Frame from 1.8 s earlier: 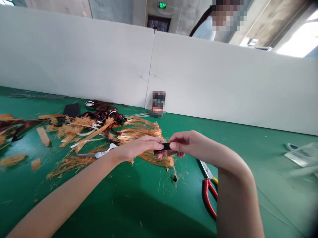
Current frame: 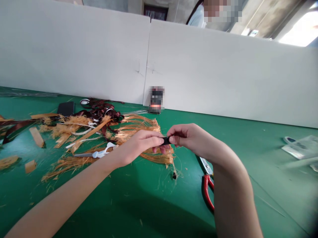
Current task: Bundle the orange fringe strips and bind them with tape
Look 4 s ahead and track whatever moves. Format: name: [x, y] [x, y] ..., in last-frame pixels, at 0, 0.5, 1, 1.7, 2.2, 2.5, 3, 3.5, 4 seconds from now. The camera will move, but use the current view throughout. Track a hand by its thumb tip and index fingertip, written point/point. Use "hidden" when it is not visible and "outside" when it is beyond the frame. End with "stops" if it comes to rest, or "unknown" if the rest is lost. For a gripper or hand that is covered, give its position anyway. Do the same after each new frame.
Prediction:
black tape roll: [164, 141] [162, 142] [152, 157] [148, 153] [148, 154] [148, 156] [148, 156] [148, 155] [152, 156]
left hand: [160, 144]/[170, 150] [156, 145]/[165, 150] [153, 162]/[158, 157] [148, 160]/[152, 159] [150, 162]/[153, 160] [150, 163]/[154, 162] [148, 162]/[154, 162] [150, 163]/[154, 161] [152, 165]/[156, 167]
right hand: [170, 139]/[170, 144] [168, 139]/[167, 144] [156, 149]/[151, 146] [156, 159]/[149, 159] [156, 162]/[151, 161] [159, 161]/[152, 162] [159, 161]/[151, 163] [158, 161]/[151, 161] [161, 165]/[154, 167]

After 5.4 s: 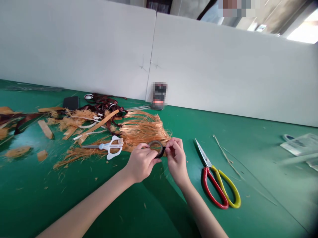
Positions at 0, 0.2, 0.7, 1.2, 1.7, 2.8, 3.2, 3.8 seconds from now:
black tape roll: [156, 149] [148, 139] [142, 142] [156, 178] [155, 173] [149, 173] [162, 167] [163, 162]
left hand: [160, 157]/[155, 161] [155, 146]/[151, 152] [144, 144]/[148, 142] [164, 184]/[158, 195] [157, 185]/[153, 190] [154, 177]/[157, 173] [169, 175]/[172, 161] [172, 156]/[167, 151]
right hand: [168, 147]/[166, 150] [166, 149]/[164, 153] [194, 154]/[195, 152] [165, 193]/[158, 181] [176, 192]/[166, 187] [175, 162]/[170, 168] [173, 152]/[168, 156] [179, 133]/[172, 133]

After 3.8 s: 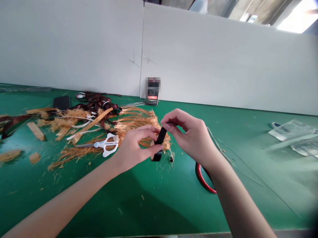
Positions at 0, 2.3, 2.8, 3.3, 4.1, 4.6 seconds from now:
black tape roll: [157, 154] [142, 169] [142, 185] [138, 187] [94, 146] [78, 131]
large scissors with red and yellow handles: [200, 169] hidden hidden [196, 193] [210, 158] [210, 159]
cut strip of black tape: hidden hidden hidden [153, 146] [156, 161] [158, 169]
left hand: [165, 147]/[160, 143] [154, 173]/[162, 127] [155, 187]/[167, 135] [150, 192]/[167, 138] [106, 116]/[97, 104] [159, 165]/[163, 173]

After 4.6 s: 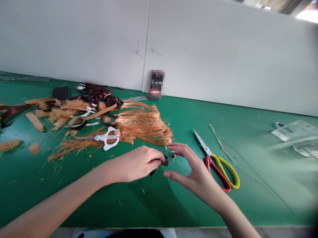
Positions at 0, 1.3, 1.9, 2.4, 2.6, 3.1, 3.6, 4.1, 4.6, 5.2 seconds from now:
cut strip of black tape: [160, 164] [183, 148] [179, 151] [181, 148] [179, 146] [182, 145] [172, 151] [171, 148] [169, 150] [164, 151]
left hand: [161, 161]/[165, 168] [163, 147]/[168, 144] [169, 157]/[177, 155] [172, 151]/[175, 149] [174, 149]/[173, 148] [177, 149]/[175, 151] [175, 151]/[172, 148] [171, 148]/[171, 147] [167, 149]/[166, 149] [163, 148]/[158, 152]
right hand: [166, 171]/[168, 150] [179, 146]/[186, 145] [174, 151]/[180, 148] [175, 148]/[179, 146] [174, 146]/[177, 142] [181, 144]/[190, 138] [181, 146]/[192, 140] [171, 149]/[170, 148] [173, 149]/[169, 149] [170, 151]/[168, 150]

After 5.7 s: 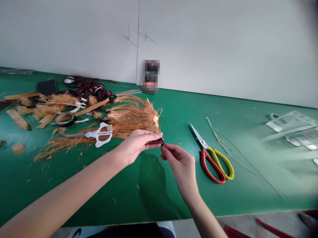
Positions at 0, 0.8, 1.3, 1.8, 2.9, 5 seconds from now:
cut strip of black tape: [161, 141] [172, 138] [168, 140] [162, 144] [159, 148] [159, 149]
left hand: [164, 134]/[164, 138] [155, 122]/[156, 130] [161, 144]/[156, 142] [159, 141]/[154, 140] [159, 153]/[158, 146] [161, 150]/[157, 148]
right hand: [163, 147]/[162, 147] [164, 145]/[164, 147] [161, 147]/[160, 149] [163, 147]/[162, 147] [206, 163]/[212, 161] unknown

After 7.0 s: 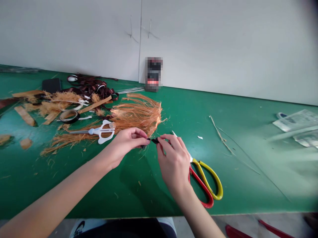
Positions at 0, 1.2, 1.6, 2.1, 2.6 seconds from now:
cut strip of black tape: [155, 141] [190, 140] [176, 146] [171, 149] [171, 145]
bundle of orange fringe strips: [139, 115] [143, 116] [144, 117] stops
left hand: [151, 141]/[148, 137] [156, 141]/[155, 143] [160, 147]/[158, 143] [166, 150]/[164, 146] [167, 148]/[164, 146]
right hand: [161, 141]/[156, 141] [187, 139]/[187, 140] [172, 151]/[175, 143] [173, 149]/[172, 147] [168, 146]/[166, 152]

